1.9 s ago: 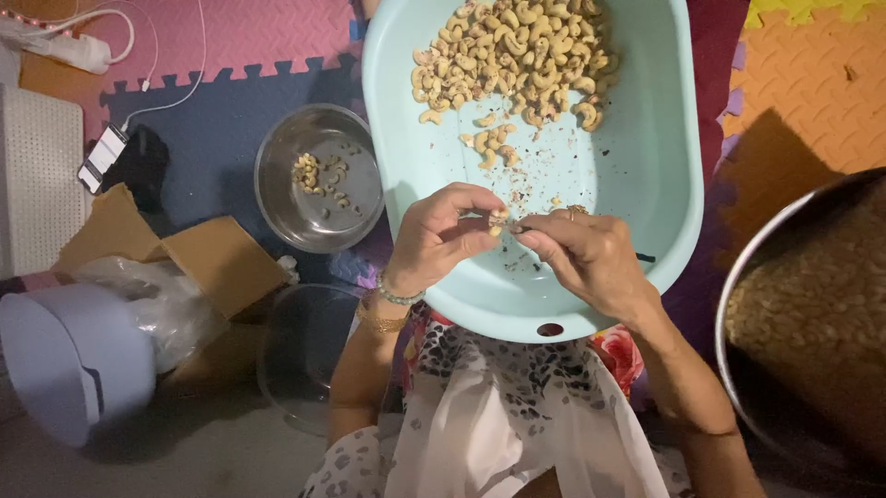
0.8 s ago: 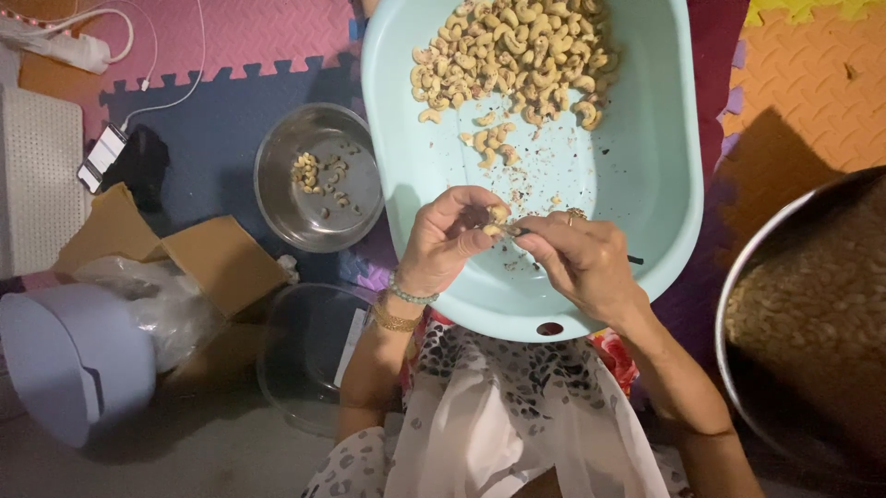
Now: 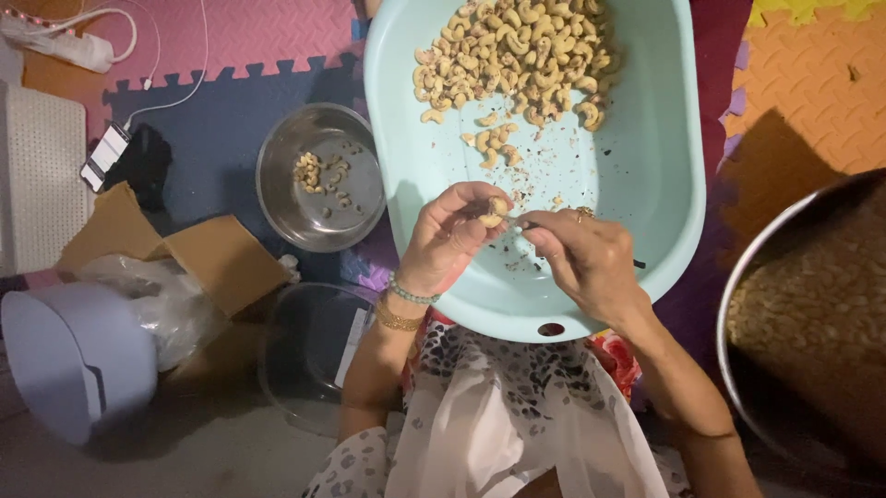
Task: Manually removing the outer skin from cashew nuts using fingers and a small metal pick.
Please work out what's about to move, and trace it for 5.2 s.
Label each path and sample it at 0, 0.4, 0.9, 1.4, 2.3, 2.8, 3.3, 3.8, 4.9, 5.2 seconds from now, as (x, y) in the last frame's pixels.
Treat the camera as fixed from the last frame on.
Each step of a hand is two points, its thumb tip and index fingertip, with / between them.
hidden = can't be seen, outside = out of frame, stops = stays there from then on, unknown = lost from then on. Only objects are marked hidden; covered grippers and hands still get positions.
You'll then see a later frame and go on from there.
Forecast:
small metal pick with black handle: (573, 241) (572, 245) (587, 237) (580, 238) (594, 237) (583, 242) (589, 238) (554, 211) (552, 216) (558, 238)
cashew nut: (494, 213) (492, 214) (495, 217) (495, 221) (503, 228) (505, 227) (506, 224) (510, 216) (513, 216) (497, 204)
left hand: (482, 225)/(496, 194) (487, 235)/(489, 197) (490, 236)/(484, 199) (499, 242)/(488, 204) (502, 244)/(503, 206) (503, 244)/(504, 208) (507, 239)/(501, 206) (496, 221)/(506, 198) (500, 213)/(505, 197) (489, 206)/(491, 186)
right hand: (531, 230)/(522, 221) (534, 235)/(518, 232) (535, 225)/(531, 212) (537, 231)/(528, 222) (539, 237)/(528, 230) (543, 240)/(525, 234) (538, 232)/(538, 222) (556, 212)/(549, 201) (523, 226)/(522, 206) (530, 219)/(517, 199)

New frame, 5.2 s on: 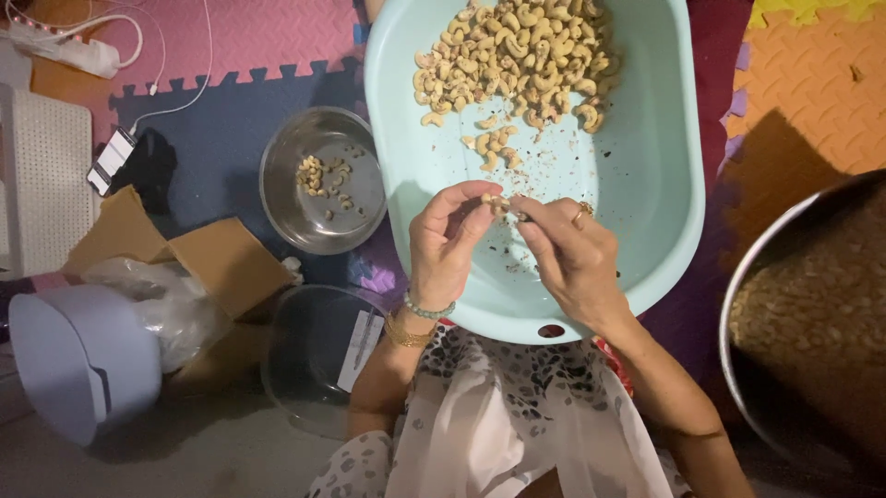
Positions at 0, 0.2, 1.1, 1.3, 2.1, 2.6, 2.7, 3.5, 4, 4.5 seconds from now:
small metal pick with black handle: (556, 238) (559, 239) (562, 242) (563, 243) (579, 206) (596, 200) (591, 202) (584, 202) (568, 195) (556, 209)
small steel bowl with cashew pieces: (324, 180) (324, 180) (324, 180) (324, 180) (324, 180) (325, 166) (327, 173) (330, 200) stops
left hand: (488, 207)/(489, 186) (486, 203)/(489, 187) (488, 202)/(487, 189) (488, 205)/(486, 192) (328, 176)/(322, 172) (384, 234)/(376, 205) (373, 222)/(375, 216) (428, 106)/(438, 122) (496, 157)/(493, 129) (505, 241)/(521, 208)
right hand: (529, 220)/(516, 199) (528, 223)/(516, 203) (527, 225)/(514, 212) (526, 224)/(515, 211) (585, 205)/(566, 196) (599, 208)/(585, 196) (593, 210)/(579, 199) (587, 205)/(563, 198) (571, 201)/(551, 193) (522, 217)/(531, 195)

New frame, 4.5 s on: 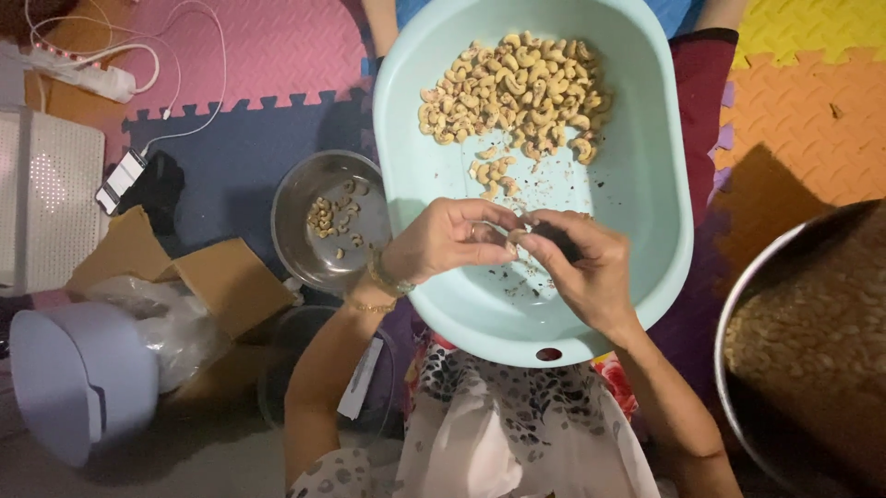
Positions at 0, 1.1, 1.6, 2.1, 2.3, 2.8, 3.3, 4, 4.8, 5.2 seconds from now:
small metal pick with black handle: (548, 232) (559, 237) (579, 272) (579, 270) (579, 270) (575, 269) (577, 266) (581, 265) (570, 266) (575, 271)
left hand: (501, 262)/(516, 231) (501, 243)/(515, 228) (487, 236)/(504, 221) (487, 236)/(504, 220) (488, 237)/(503, 221) (488, 237)/(501, 219) (491, 242)/(504, 224) (491, 245)/(502, 227) (497, 263)/(499, 231) (501, 262)/(501, 227)
right hand: (517, 239)/(526, 219) (536, 236)/(530, 221) (535, 267)/(520, 255) (533, 267)/(518, 255) (532, 266)/(519, 257) (534, 265)/(521, 258) (532, 264)/(520, 255) (529, 261)/(527, 249) (523, 260)/(517, 252) (533, 268)/(518, 260)

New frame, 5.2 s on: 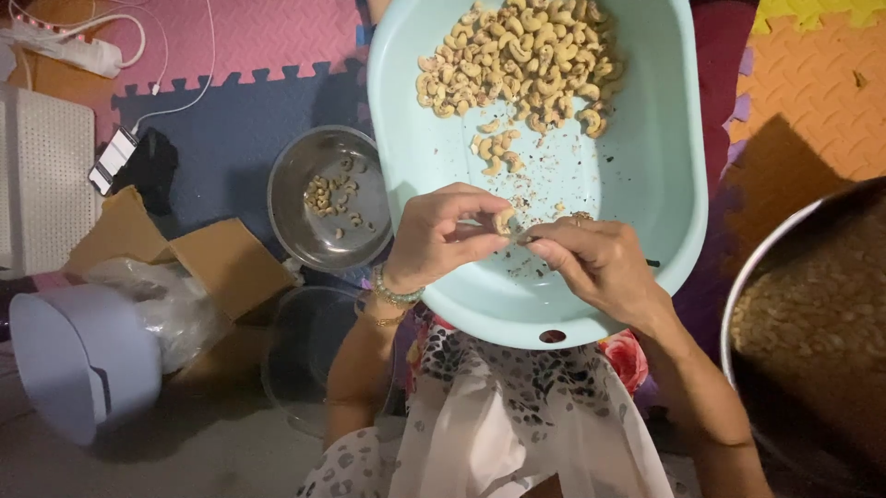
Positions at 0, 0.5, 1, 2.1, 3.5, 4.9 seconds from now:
small metal pick with black handle: (581, 249) (589, 246) (588, 243) (582, 251) (568, 234) (574, 246)
cashew nut: (504, 221) (502, 220) (501, 219) (504, 227) (523, 229) (514, 220)
left hand: (503, 241)/(504, 203) (502, 240)/(504, 202) (500, 245)/(500, 208) (500, 247)/(509, 208) (513, 238)/(514, 224) (500, 224)/(513, 199)
right hand: (537, 246)/(521, 239) (532, 242)/(526, 235) (531, 234)/(531, 224) (537, 248)/(521, 241) (540, 224)/(536, 213) (541, 232)/(528, 217)

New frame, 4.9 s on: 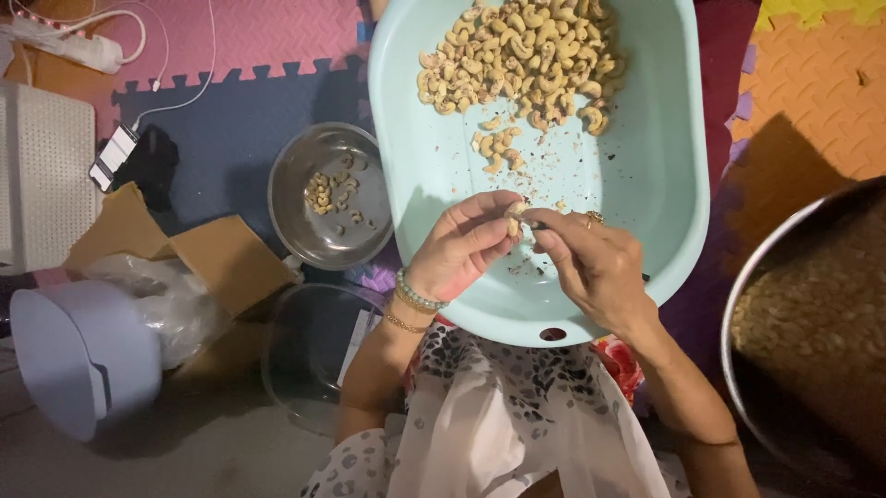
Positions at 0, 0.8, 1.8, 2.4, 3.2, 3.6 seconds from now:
small metal pick with black handle: (576, 245) (580, 247) (597, 234) (558, 236) (576, 242) (577, 243)
cashew nut: (515, 217) (513, 220) (506, 231) stops
left hand: (501, 222)/(514, 196) (498, 225)/(510, 202) (494, 233)/(508, 210) (496, 241)/(499, 212) (491, 230)/(499, 215) (488, 230)/(493, 216)
right hand: (543, 230)/(529, 214) (540, 231)/(524, 224) (544, 216)/(536, 198) (532, 232)/(521, 221) stops

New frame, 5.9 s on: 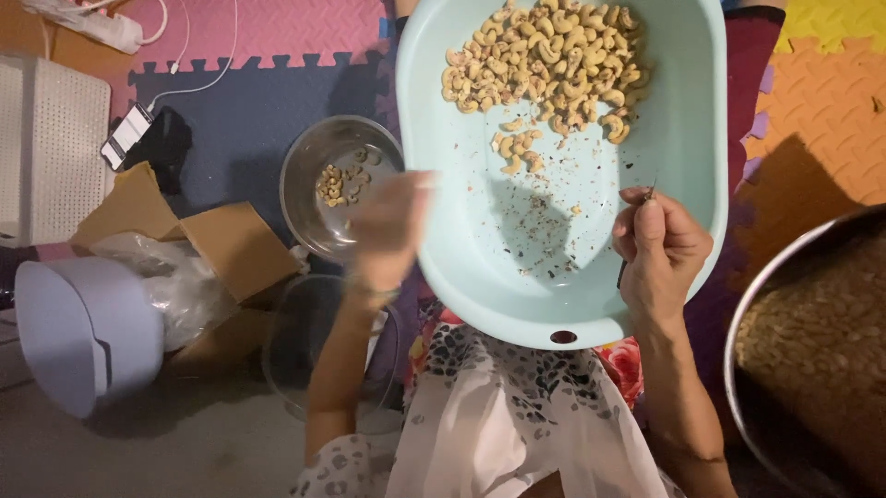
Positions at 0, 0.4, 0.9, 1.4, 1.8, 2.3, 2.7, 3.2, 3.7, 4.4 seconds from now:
small metal pick with black handle: (637, 232) (639, 202) (587, 205) (588, 212) (588, 214) (581, 217) (581, 216) (587, 219) (587, 222) (601, 215)
cashew nut: hidden hidden (541, 189) (545, 197) (543, 198) (546, 205) (541, 200) (547, 220) (544, 224) (541, 215)
left hand: (403, 203)/(416, 182) (509, 161)/(513, 157) (526, 198)/(548, 172) (535, 207)/(547, 180) (538, 205)/(545, 184) (540, 203)/(547, 185) (536, 208)/(541, 189) (535, 223)/(543, 207) (535, 234)/(543, 210) (527, 222)/(542, 195)
right hand: (651, 202)/(624, 194) (644, 202)/(618, 192) (586, 207)/(581, 191) (556, 211)/(564, 189) (551, 214)/(557, 197) (539, 223)/(553, 204) (551, 216)/(556, 204) (558, 217)/(559, 206) (554, 222)/(559, 212) (566, 219)/(567, 209)

